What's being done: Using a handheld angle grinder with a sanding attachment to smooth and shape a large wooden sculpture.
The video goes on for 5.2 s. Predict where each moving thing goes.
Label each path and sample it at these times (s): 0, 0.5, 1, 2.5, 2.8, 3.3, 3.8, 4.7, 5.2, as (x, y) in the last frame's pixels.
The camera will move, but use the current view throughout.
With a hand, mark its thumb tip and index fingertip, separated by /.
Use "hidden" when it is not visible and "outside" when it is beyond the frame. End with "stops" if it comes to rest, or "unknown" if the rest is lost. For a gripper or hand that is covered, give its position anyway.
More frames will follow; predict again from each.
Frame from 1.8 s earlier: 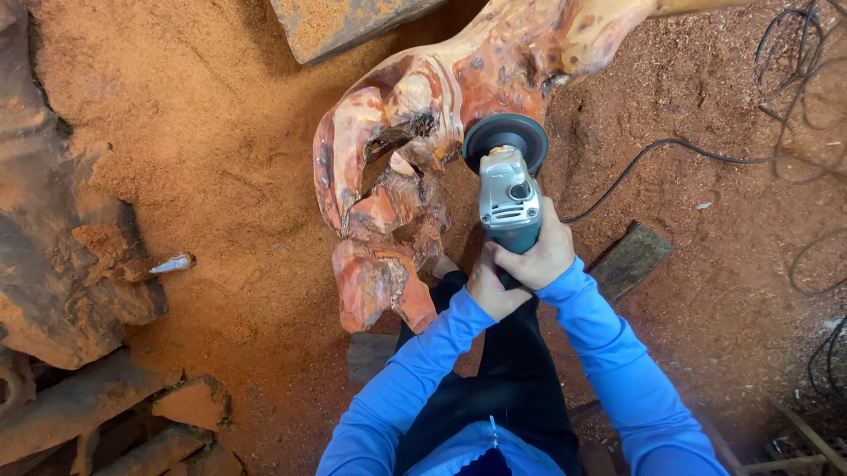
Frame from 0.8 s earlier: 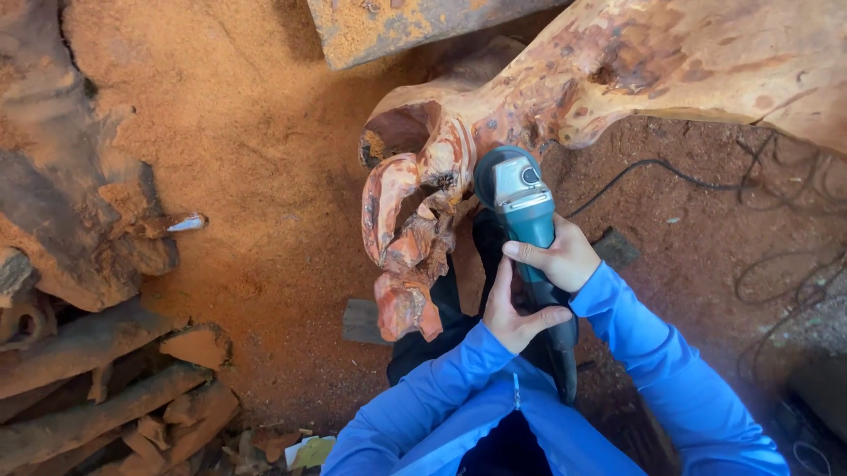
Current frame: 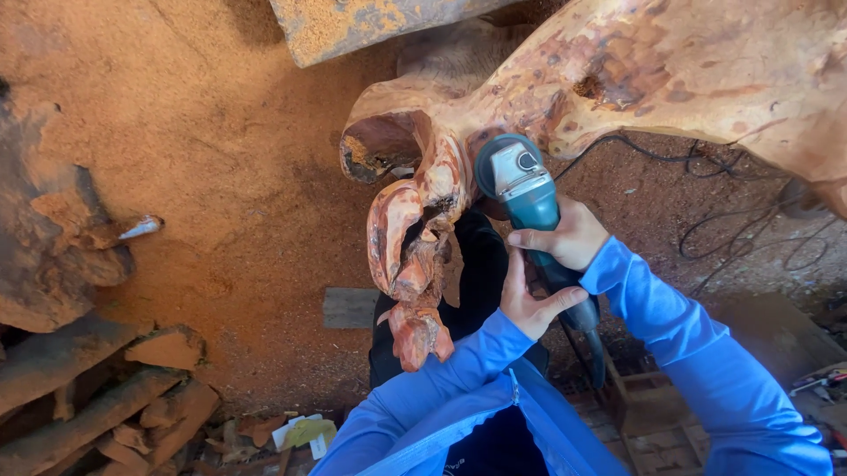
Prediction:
teal and silver angle grinder: (532, 204) (534, 182) (543, 178) (530, 162) (556, 172) (549, 243) (538, 231) (523, 247) (514, 254)
left hand: (585, 290)/(521, 221) (584, 250)/(522, 193) (586, 255)/(542, 197) (556, 254)/(508, 200) (560, 270)/(528, 205) (565, 342)/(519, 255) (563, 329)/(510, 249) (541, 324)/(498, 259) (525, 312)/(490, 258)
right hand: (506, 234)/(528, 219) (517, 213)/(535, 193) (521, 213)/(543, 182) (506, 194)/(516, 173) (521, 201)/(568, 180) (537, 272)/(540, 253) (530, 252)/(527, 241) (509, 271)/(516, 248) (498, 275)/(513, 249)

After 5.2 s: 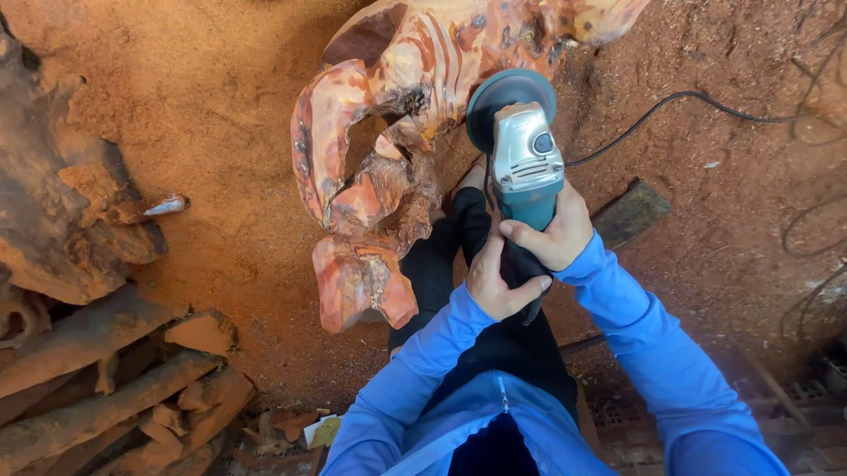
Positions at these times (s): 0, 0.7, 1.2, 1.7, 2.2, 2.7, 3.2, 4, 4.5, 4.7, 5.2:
teal and silver angle grinder: (528, 193) (531, 189) (542, 186) (545, 159) (522, 195) (524, 162) (525, 133) (536, 68) (526, 26) (506, 3) (500, 3)
left hand: (546, 278)/(496, 202) (545, 267)/(493, 193) (561, 283)/(501, 193) (586, 288)/(508, 180) (551, 270)/(501, 211) (560, 273)/(487, 185) (582, 278)/(497, 169) (618, 220)/(499, 116) (626, 173)/(507, 90) (627, 149)/(494, 74) (611, 119)/(487, 60)
right hand: (504, 221)/(526, 184) (508, 219)/(527, 181) (521, 218)/(530, 179) (538, 199)/(537, 178) (496, 231)/(516, 179) (503, 219)/(507, 171) (495, 197)/(504, 155) (534, 126)/(525, 116) (523, 66)/(511, 67) (499, 60)/(484, 70) (501, 78)/(488, 71)

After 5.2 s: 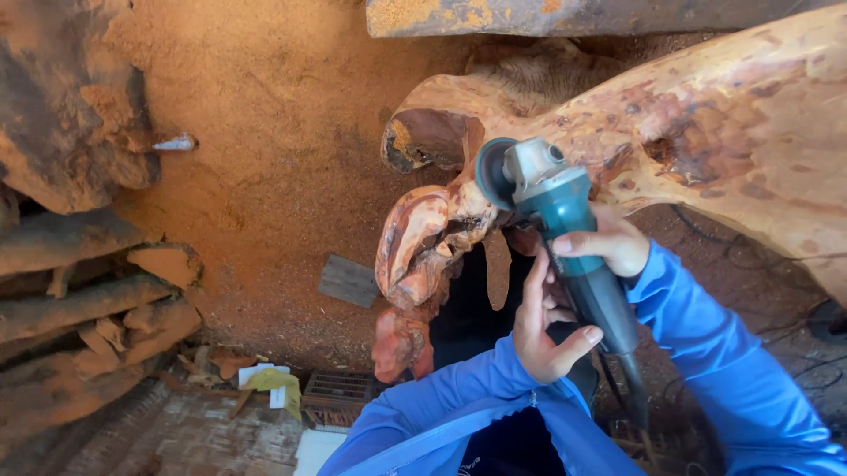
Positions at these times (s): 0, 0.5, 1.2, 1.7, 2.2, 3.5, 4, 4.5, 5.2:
teal and silver angle grinder: (561, 212) (595, 247) (481, 279) (485, 272) (474, 282) (512, 232) (505, 263) (516, 262) (503, 310)
left hand: (601, 329)/(541, 243) outside (479, 315)/(466, 282) (490, 324)/(477, 288) (528, 358)/(480, 292) (556, 343)/(497, 273) (534, 346)/(489, 286) (533, 348)/(493, 287) (528, 394)/(485, 340)
right hand: (546, 255)/(537, 236) (565, 292)/(574, 272) (484, 304)/(477, 257) (480, 315)/(481, 267) (470, 327)/(472, 274) (494, 288)/(508, 243) (484, 301)/(499, 264) (490, 300)/(510, 265) (479, 349)/(497, 314)

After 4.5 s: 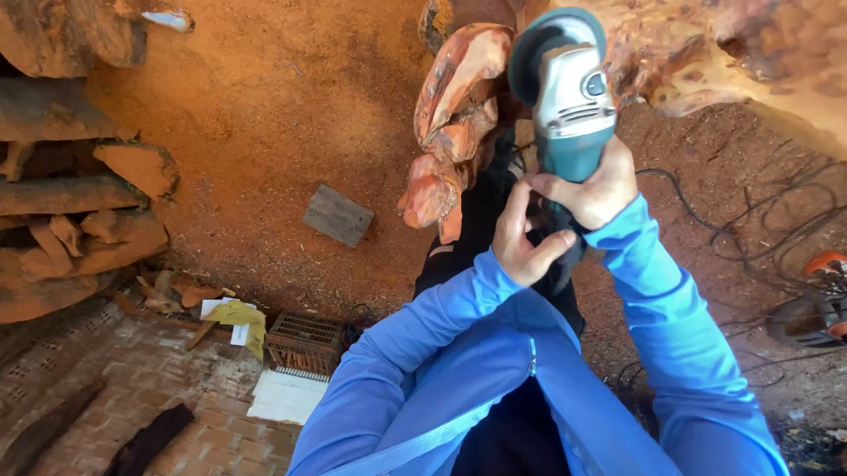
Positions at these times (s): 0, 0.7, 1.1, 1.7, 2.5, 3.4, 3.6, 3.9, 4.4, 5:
teal and silver angle grinder: (573, 139) (544, 196) (531, 202) (510, 210) (530, 206) (524, 212) (518, 202) (593, 262) (533, 205) (572, 209)
left hand: (573, 236)/(541, 167) (551, 293)/(516, 229) (536, 282)/(497, 226) (543, 294)/(507, 236) (533, 275)/(499, 224) (524, 284)/(487, 227) (517, 277)/(494, 225) (540, 306)/(550, 259) (548, 274)/(501, 224) (566, 282)/(549, 230)
right hand: (532, 184)/(560, 149) (508, 240)/(532, 207) (497, 236)/(520, 200) (491, 256)/(528, 210) (499, 238)/(522, 206) (490, 237)/(505, 209) (487, 233)/(512, 205) (544, 264)/(563, 252) (507, 236)/(525, 205) (537, 236)/(570, 210)

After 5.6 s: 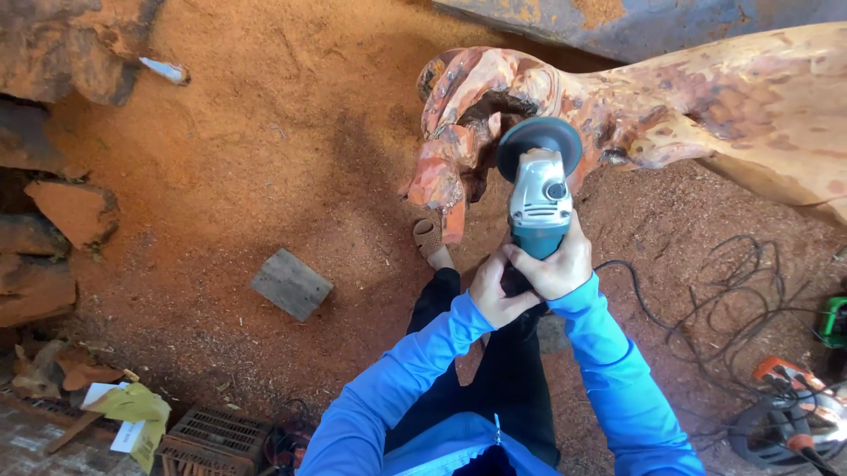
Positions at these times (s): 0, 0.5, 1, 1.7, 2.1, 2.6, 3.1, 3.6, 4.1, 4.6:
teal and silver angle grinder: (539, 218) (530, 197) (530, 210) (549, 219) (606, 220) (572, 129) (557, 179) (554, 197) (564, 289) (531, 202)
left hand: (545, 289)/(525, 241) (537, 287)/(529, 239) (518, 290)/(514, 239) (522, 290)/(509, 217) (576, 322)/(535, 253) (598, 255)/(556, 216) (578, 302)/(544, 258) (576, 308)/(545, 262) (548, 370)/(538, 325) (515, 294)/(494, 227)
right hand: (511, 248)/(547, 218) (498, 234)/(546, 207) (487, 231)/(533, 207) (512, 247)/(541, 220) (567, 241)/(586, 206) (569, 137)/(573, 119) (541, 199)/(569, 133) (538, 221)/(571, 140) (522, 321)/(542, 283) (489, 236)/(530, 211)

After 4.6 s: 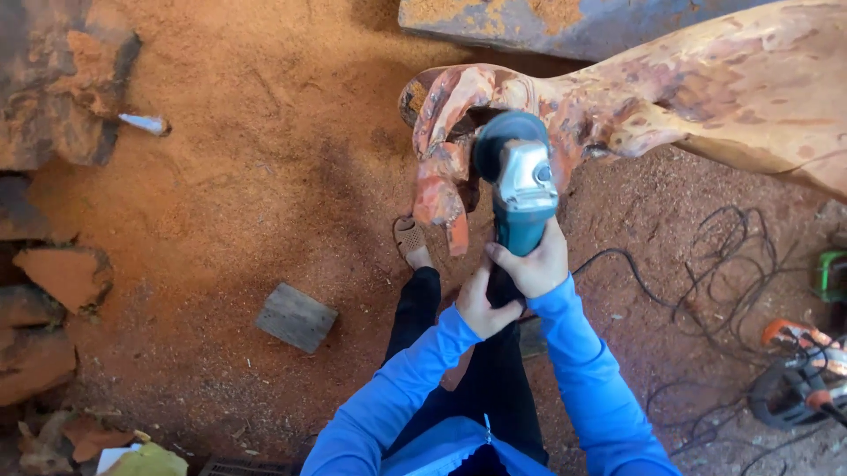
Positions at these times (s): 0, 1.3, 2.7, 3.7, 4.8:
teal and silver angle grinder: (525, 209) (525, 227) (502, 274) (532, 261) (534, 244)
left hand: (524, 299)/(493, 238) (508, 289)/(500, 246) (516, 347)/(480, 282) (548, 338)/(513, 283) (570, 316)/(526, 273)
right hand: (491, 247)/(525, 218) (491, 247)/(524, 226) (482, 299)/(493, 272) (532, 281)/(513, 266) (528, 274)/(513, 255)

